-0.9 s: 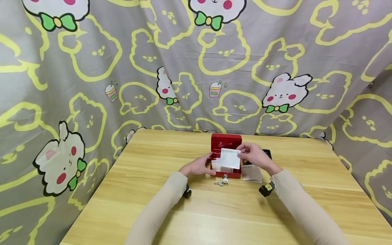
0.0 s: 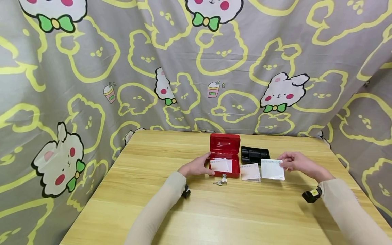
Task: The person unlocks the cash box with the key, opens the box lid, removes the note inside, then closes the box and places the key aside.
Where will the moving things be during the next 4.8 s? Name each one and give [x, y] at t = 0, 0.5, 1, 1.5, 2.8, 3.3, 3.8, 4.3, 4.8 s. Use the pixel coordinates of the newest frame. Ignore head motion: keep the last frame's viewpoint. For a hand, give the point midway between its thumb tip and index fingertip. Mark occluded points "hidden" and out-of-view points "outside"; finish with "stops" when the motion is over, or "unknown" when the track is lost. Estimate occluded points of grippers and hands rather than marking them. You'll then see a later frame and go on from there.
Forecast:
orange-tinted folded note: [219, 165] [219, 165] [219, 165] [219, 165] [218, 165] [217, 164] [220, 162] [240, 162] [256, 175]
right hand: [281, 164] [283, 172] [282, 167] [254, 160] [227, 165] [224, 162] [226, 159] [248, 160] [264, 172]

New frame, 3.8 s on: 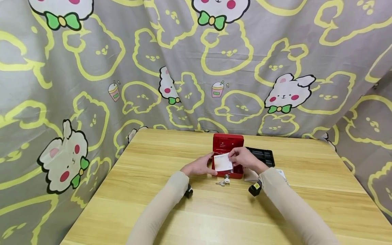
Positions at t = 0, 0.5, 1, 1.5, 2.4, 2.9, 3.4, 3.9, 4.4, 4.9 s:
orange-tinted folded note: [224, 162] [244, 163] [259, 176] [258, 189] [256, 194] stops
pink folded note: [230, 166] [230, 166] [230, 166] [230, 166] [230, 166] [230, 166] [224, 166] [224, 166] [222, 164] [221, 163]
right hand: [230, 160] [252, 161] [268, 174] [267, 186] [264, 183] [239, 165] [232, 167] [231, 166] [229, 164] [228, 164]

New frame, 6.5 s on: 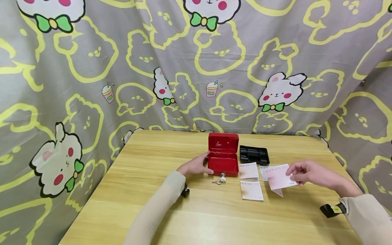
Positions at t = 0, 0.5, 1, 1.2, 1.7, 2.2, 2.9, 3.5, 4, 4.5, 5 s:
black plastic coin tray: [254, 155] [254, 155] [254, 155] [254, 155] [254, 155] [251, 152] [252, 154] [255, 147] [238, 156] [225, 158] [222, 162]
pink folded note: [281, 177] [281, 191] [272, 194] stops
right hand: [292, 178] [292, 194] [293, 189] [289, 176] [260, 154] [252, 156] [253, 157] [257, 151] [240, 159] [227, 161] [222, 164]

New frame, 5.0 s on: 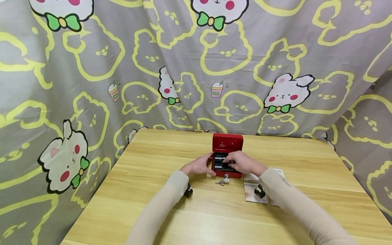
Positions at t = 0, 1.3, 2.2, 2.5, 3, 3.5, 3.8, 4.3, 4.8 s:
right hand: [226, 165] [226, 165] [242, 139] [242, 142] [242, 153] [240, 165] [239, 162] stops

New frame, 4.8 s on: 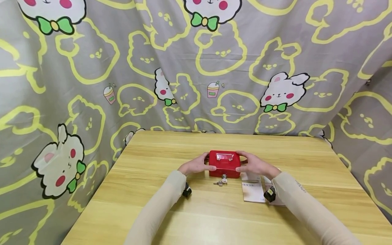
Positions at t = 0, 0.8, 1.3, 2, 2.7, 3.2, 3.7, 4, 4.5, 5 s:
right hand: [236, 161] [236, 161] [243, 165] [239, 165] [238, 162] [239, 173] [231, 181] [227, 178] stops

